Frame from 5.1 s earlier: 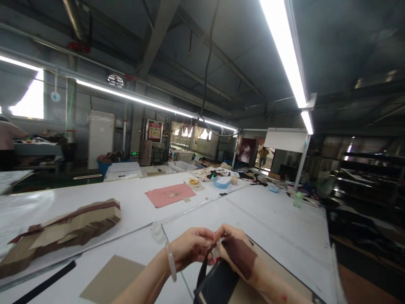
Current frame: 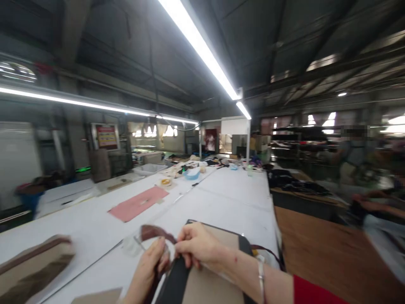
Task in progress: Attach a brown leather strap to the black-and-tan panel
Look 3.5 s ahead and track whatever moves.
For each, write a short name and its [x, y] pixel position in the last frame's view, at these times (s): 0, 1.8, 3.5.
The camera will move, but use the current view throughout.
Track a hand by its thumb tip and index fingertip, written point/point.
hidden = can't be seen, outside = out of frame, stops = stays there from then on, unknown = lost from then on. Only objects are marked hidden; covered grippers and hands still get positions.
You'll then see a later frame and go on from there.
brown leather strap: [158, 233] [181, 250] hidden
white wrapping strip: hidden [188, 229] [186, 256]
left hand: [164, 243]/[161, 266] [178, 254]/[181, 247] [182, 240]/[178, 250]
right hand: [175, 253]/[175, 252] [181, 247]/[182, 241] [182, 247]/[182, 247]

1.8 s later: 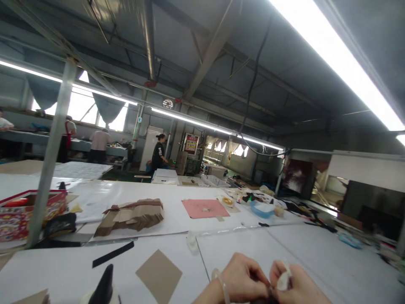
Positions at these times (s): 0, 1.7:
white wrapping strip: [284, 279] outside
left hand: [271, 298]/[273, 292] [280, 286]/[271, 293]

